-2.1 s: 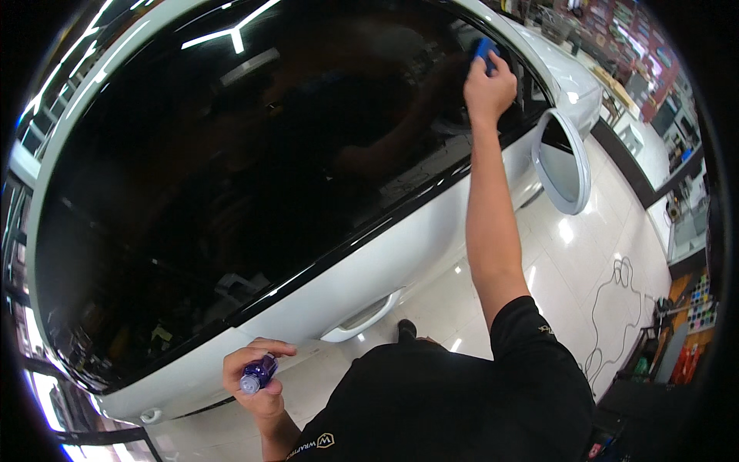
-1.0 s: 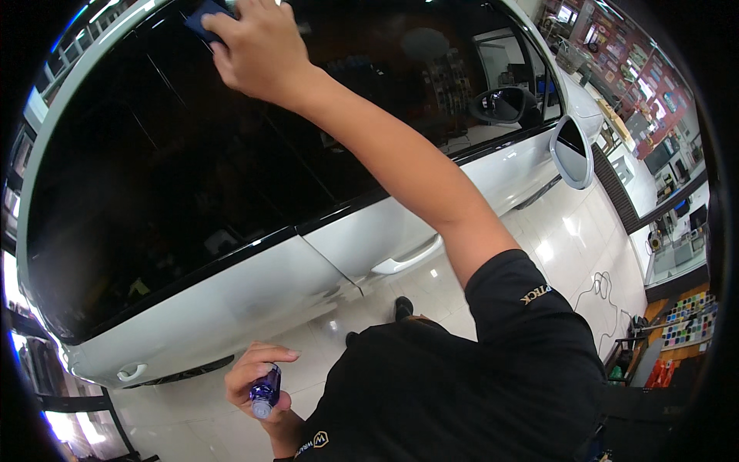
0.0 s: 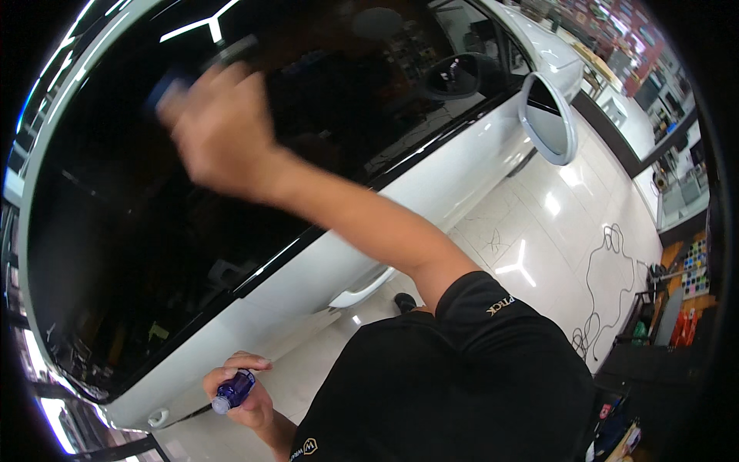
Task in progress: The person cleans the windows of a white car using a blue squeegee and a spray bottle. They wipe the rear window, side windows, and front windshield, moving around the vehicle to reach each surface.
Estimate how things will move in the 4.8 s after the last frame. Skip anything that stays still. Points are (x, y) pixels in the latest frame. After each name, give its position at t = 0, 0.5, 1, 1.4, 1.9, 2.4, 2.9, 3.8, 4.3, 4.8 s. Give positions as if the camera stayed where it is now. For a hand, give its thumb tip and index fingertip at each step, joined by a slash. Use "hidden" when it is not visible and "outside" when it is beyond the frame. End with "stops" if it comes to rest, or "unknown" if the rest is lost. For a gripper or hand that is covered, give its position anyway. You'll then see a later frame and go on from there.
blue rectangular applicator block: (173, 95) (500, 64) (374, 38) (499, 69) (503, 81) (358, 130) (262, 224) (198, 159) (495, 71) (136, 155)
small purple bottle: (233, 392) (249, 356) (266, 345) (277, 347) (293, 349) (279, 358) (240, 396) (260, 339) (282, 331) (263, 373)
left hand: (251, 408)/(224, 365) (261, 372)/(241, 334) (283, 361)/(260, 320) (294, 364)/(266, 319) (316, 363)/(283, 324) (300, 383)/(275, 330) (258, 415)/(237, 373) (271, 368)/(255, 316) (301, 359)/(275, 310) (280, 396)/(255, 347)
right hand: (194, 120)/(187, 102) (495, 72)/(503, 66) (386, 64)/(383, 46) (497, 76)/(504, 68) (497, 89)/(505, 84) (365, 154)/(366, 140) (277, 241)/(264, 229) (210, 191)/(210, 175) (489, 73)/(498, 75) (163, 170)/(152, 153)

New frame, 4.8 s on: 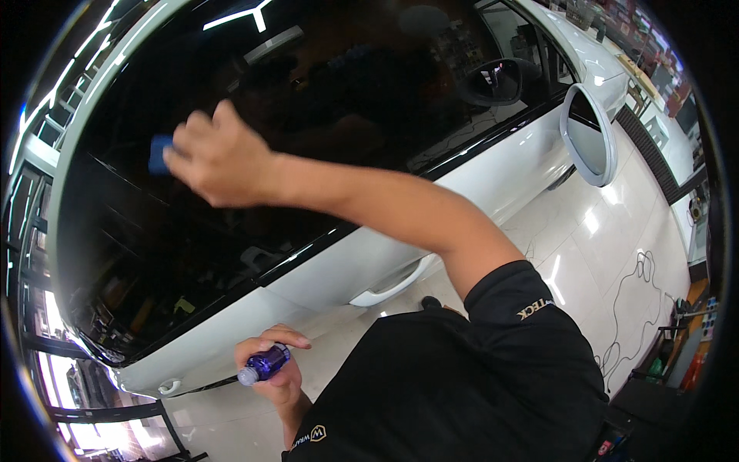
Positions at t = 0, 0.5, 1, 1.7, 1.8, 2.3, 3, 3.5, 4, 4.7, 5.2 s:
blue rectangular applicator block: (164, 154) (521, 38) (117, 155) outside (429, 4) (540, 89) (268, 235) (450, 72) (510, 32) (119, 160) outside
small purple bottle: (266, 364) (249, 377) (230, 396) (247, 365) (261, 354) (271, 344) (252, 373) (247, 383) (246, 360) (236, 381) (249, 356)
left hand: (277, 387)/(263, 339) (259, 395)/(248, 356) (237, 415)/(228, 376) (256, 388)/(246, 340) (270, 376)/(260, 332) (279, 367)/(272, 321) (260, 395)/(254, 352) (254, 402)/(248, 366) (252, 380)/(248, 342) (244, 401)/(236, 361) (255, 370)/(248, 331)
right hand: (190, 168)/(179, 153) (515, 40)/(525, 44) (138, 173)/(128, 159) (288, 17)/outside outside (534, 92)/(543, 87) (289, 244)/(277, 237) (440, 86)/(457, 76) (505, 44)/(518, 41) (134, 181)/(126, 163) (474, 15)/(478, 1)

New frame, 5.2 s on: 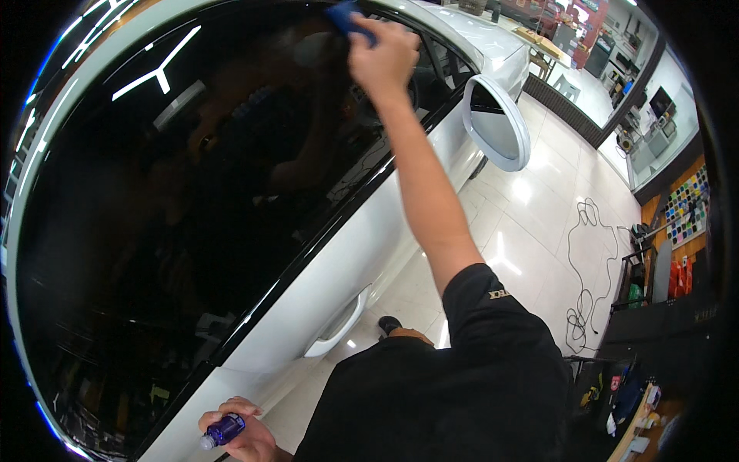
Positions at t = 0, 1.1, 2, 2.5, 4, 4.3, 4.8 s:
blue rectangular applicator block: (348, 20) (110, 336) (76, 347) (65, 351) (71, 398) (99, 411) (129, 435)
small purple bottle: (223, 431) outside outside outside outside outside outside
left hand: (232, 442)/(214, 407) outside outside outside outside outside outside
right hand: (353, 36)/(356, 19) (132, 347)/(101, 324) (52, 335)/(49, 343) (74, 341)/(69, 354) (75, 389)/(73, 402) (104, 401)/(100, 416) (132, 429)/(131, 437)

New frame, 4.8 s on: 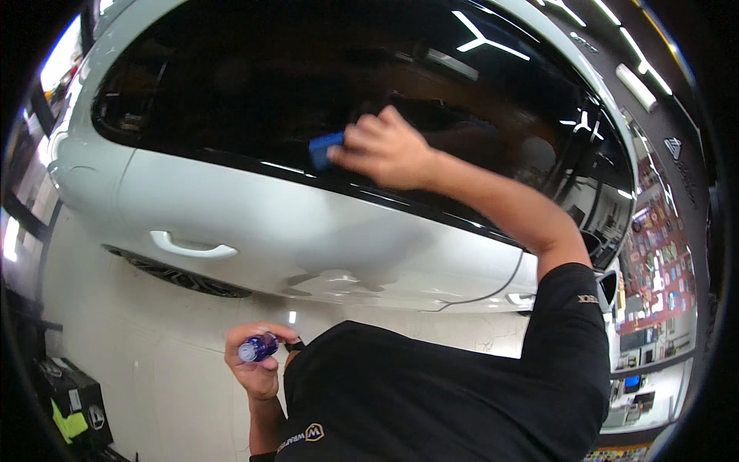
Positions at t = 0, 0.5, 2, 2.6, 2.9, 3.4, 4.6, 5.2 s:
blue rectangular applicator block: (329, 149) (255, 134) (539, 149) (407, 319) (500, 370) (553, 362) (617, 308) (613, 315)
small purple bottle: (257, 348) (225, 372) (268, 347) (421, 412) (532, 376) (591, 342) (639, 313) (636, 299)
left hand: (270, 367)/(257, 323) (236, 390)/(224, 349) (281, 373)/(266, 323) (434, 431)/(412, 387) (535, 388)/(529, 369) (592, 349)/(589, 343) (639, 318)/(639, 314) (637, 303)/(635, 299)
right hand: (360, 158)/(336, 154) (284, 148)/(261, 140) (539, 163)/(545, 153) (401, 315)/(401, 297) (504, 375)/(500, 366) (557, 368)/(555, 360) (619, 313)/(617, 308) (616, 318)/(613, 316)

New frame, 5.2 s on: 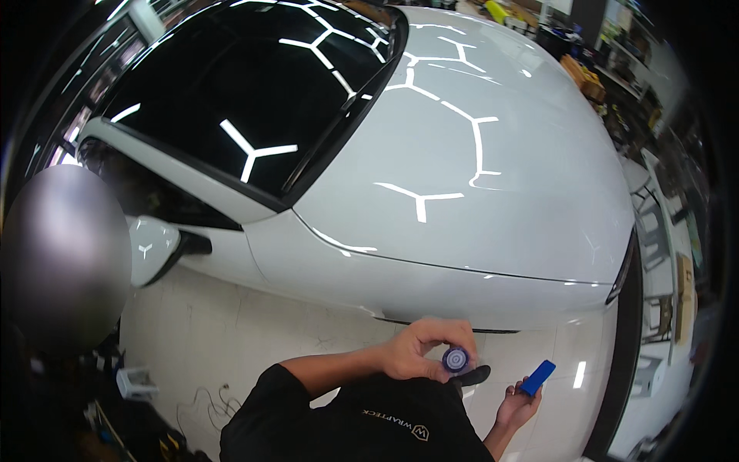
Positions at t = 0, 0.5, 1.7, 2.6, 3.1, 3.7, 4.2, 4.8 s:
blue rectangular applicator block: (537, 378) (629, 355) (677, 236) (648, 144) (610, 86) (547, 45) (521, 38) (463, 17)
small purple bottle: (456, 359) (628, 341) (689, 215) (651, 122) (616, 81) (561, 44) (522, 27) (482, 14)
left hand: (444, 386)/(472, 361) (629, 358)/(630, 341) (692, 219)/(688, 214) (654, 125)/(650, 122) (620, 82)/(615, 81) (564, 45)/(559, 43) (525, 25)/(520, 28) (484, 12)/(479, 15)
right hand: (543, 389)/(538, 379) (634, 361)/(631, 352) (681, 238)/(676, 235) (652, 145)/(649, 145) (614, 88)/(611, 88) (551, 44)/(548, 45) (521, 37)/(519, 39) (465, 16)/(464, 18)

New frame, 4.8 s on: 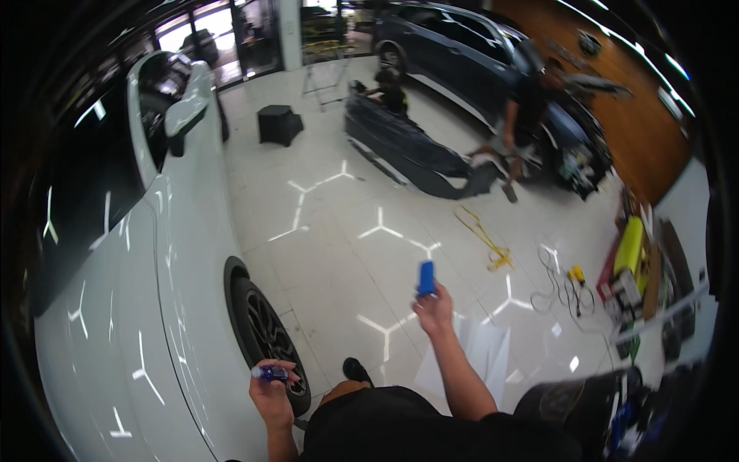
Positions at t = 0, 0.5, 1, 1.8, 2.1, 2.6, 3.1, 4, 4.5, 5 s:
blue rectangular applicator block: (426, 278) (376, 198) (157, 159) (107, 202) (115, 95) (118, 89) (114, 89) (91, 188) (113, 210) (120, 228)
small purple bottle: (270, 373) (214, 245) (186, 222) (146, 190) (147, 192) (142, 196) (142, 187) (136, 190) (138, 192) (141, 194)
left hand: (280, 380)/(277, 360) (220, 244)/(219, 241) (189, 216)/(186, 221) (150, 180)/(146, 196) (150, 182)/(147, 199) (144, 188)/(140, 203) (145, 178)/(139, 194) (141, 184)/(133, 193) (139, 184)/(136, 199) (143, 184)/(140, 197)
right hand: (436, 280)/(427, 281) (382, 197)/(380, 195) (166, 161)/(159, 154) (119, 187)/(113, 189) (113, 107)/(111, 102) (120, 98)/(116, 96) (114, 95)/(111, 94) (104, 171)/(98, 175) (112, 195)/(106, 201) (109, 212)/(105, 221)

